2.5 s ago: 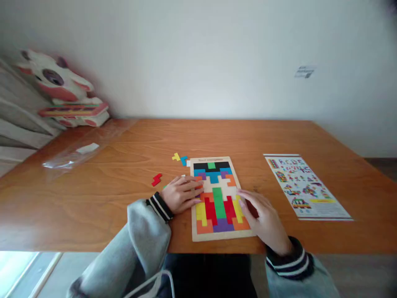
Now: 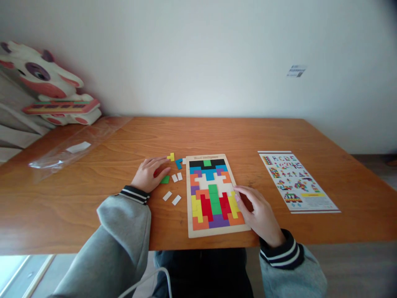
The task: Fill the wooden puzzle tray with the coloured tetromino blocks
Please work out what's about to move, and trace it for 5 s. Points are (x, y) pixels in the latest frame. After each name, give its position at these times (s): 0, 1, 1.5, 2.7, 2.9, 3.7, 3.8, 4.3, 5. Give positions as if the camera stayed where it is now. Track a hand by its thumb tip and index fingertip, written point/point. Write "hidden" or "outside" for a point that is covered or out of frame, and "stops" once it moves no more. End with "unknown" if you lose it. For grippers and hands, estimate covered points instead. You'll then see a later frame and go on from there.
yellow puzzle block: (171, 156) (167, 163) (195, 186) (228, 173) (225, 175) (217, 177) (217, 178) (219, 185) (219, 191)
left hand: (168, 169)/(170, 160) (174, 164)/(171, 156) (200, 197)/(197, 173) (203, 193)/(206, 191) (203, 193)/(206, 191) (204, 193)/(206, 193) (204, 193)/(206, 194) (203, 194)/(206, 193) (206, 201)/(211, 193)
right hand: (238, 198)/(234, 190) (239, 198)/(235, 190) (237, 201)/(233, 193) (231, 174)/(230, 166) (229, 175)/(227, 171) (220, 176)/(214, 172) (220, 176)/(214, 172) (222, 181)/(216, 179) (220, 187)/(216, 185)

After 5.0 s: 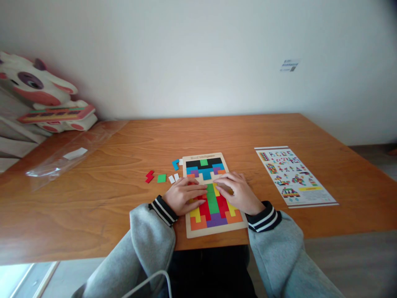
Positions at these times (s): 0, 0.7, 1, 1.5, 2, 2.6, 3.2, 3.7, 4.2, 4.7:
red Z-shaped block: (150, 176) (150, 176) (150, 176) (150, 176) (148, 177) (149, 176) (228, 188) (235, 182) (232, 182) (231, 182)
left hand: (204, 201)/(209, 192) (204, 201)/(207, 194) (189, 191)/(194, 186) (159, 189)/(158, 177) (152, 182)/(151, 169) (151, 181)/(148, 169) (231, 198)/(231, 179) (200, 179)/(202, 172) (193, 178)/(196, 175) (189, 177)/(195, 173)
right hand: (217, 186)/(213, 184) (232, 186)/(219, 181) (239, 188)/(226, 181) (240, 188)/(234, 178) (238, 188)/(234, 178) (238, 187)/(234, 178) (231, 192)/(227, 186) (236, 187)/(234, 183) stops

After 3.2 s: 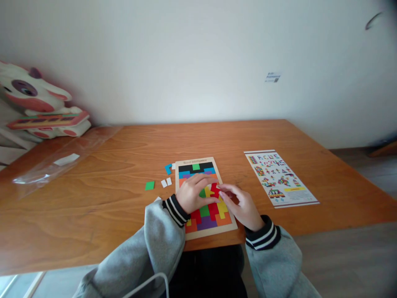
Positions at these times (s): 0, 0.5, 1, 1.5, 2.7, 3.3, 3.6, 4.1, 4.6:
red Z-shaped block: (215, 190) (222, 184) (220, 184) (220, 184) (223, 183) (221, 183) (221, 184) (221, 185) (212, 185)
left hand: (220, 200)/(219, 182) (191, 183)/(193, 176) (184, 182)/(188, 178) stops
right hand: (221, 194)/(217, 188) (225, 190)/(224, 186) (225, 190)/(224, 184) (225, 191)/(224, 183) (225, 190)/(226, 183) (225, 190)/(224, 183) (225, 190)/(222, 183) (225, 190)/(224, 186) (218, 189)/(214, 185)

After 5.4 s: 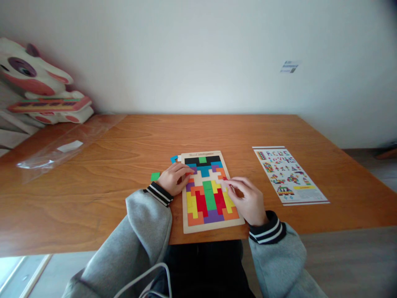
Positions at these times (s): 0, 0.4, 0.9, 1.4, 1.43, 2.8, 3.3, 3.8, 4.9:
green square block: (155, 176) (155, 176) (155, 176) hidden hidden (158, 177) (158, 174) hidden (198, 181)
left hand: (189, 176)/(195, 173) (188, 176)/(194, 173) (188, 175)/(194, 174) (182, 170)/(187, 167) (179, 169)/(183, 166) (159, 180)/(159, 175) (155, 178)/(159, 172) (191, 174)/(195, 174) (197, 191)/(202, 186)
right hand: (229, 186)/(224, 183) (226, 191)/(218, 188) (226, 195)/(220, 187) (227, 196)/(221, 188) (227, 196)/(221, 187) stops

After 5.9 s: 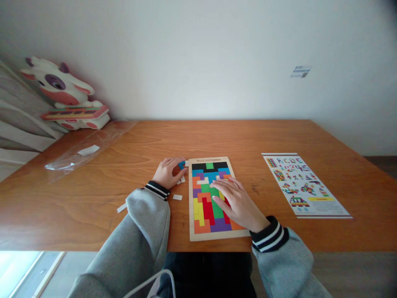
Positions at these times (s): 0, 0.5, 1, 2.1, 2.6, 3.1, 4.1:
blue puzzle block: (182, 165) (182, 165) (199, 170) (204, 177) (208, 180) stops
left hand: (186, 169)/(186, 161) (183, 167)/(183, 164) (195, 168)/(195, 165) (200, 181)/(201, 180) (200, 187)/(203, 184) stops
right hand: (215, 198)/(209, 187) (223, 194)/(218, 183) (217, 170)/(215, 165) (203, 175)/(203, 175) (205, 181)/(202, 178) (210, 180)/(201, 170) (227, 188)/(213, 175)

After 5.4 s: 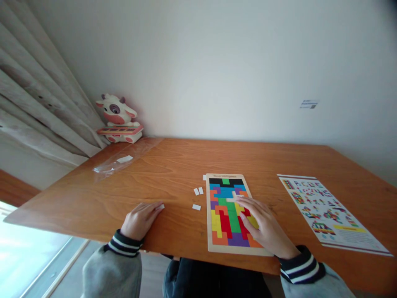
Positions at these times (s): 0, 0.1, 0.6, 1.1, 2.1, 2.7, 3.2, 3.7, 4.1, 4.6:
left hand: (161, 209)/(163, 206) (171, 206)/(175, 202) (202, 180)/(202, 179) (208, 177)/(205, 175) (202, 183)/(202, 180) (198, 194)/(200, 190) (196, 194)/(200, 192) stops
right hand: (243, 215)/(235, 202) (247, 217)/(239, 203) (261, 218)/(251, 205) (263, 218)/(251, 205) (263, 219)/(251, 208) stops

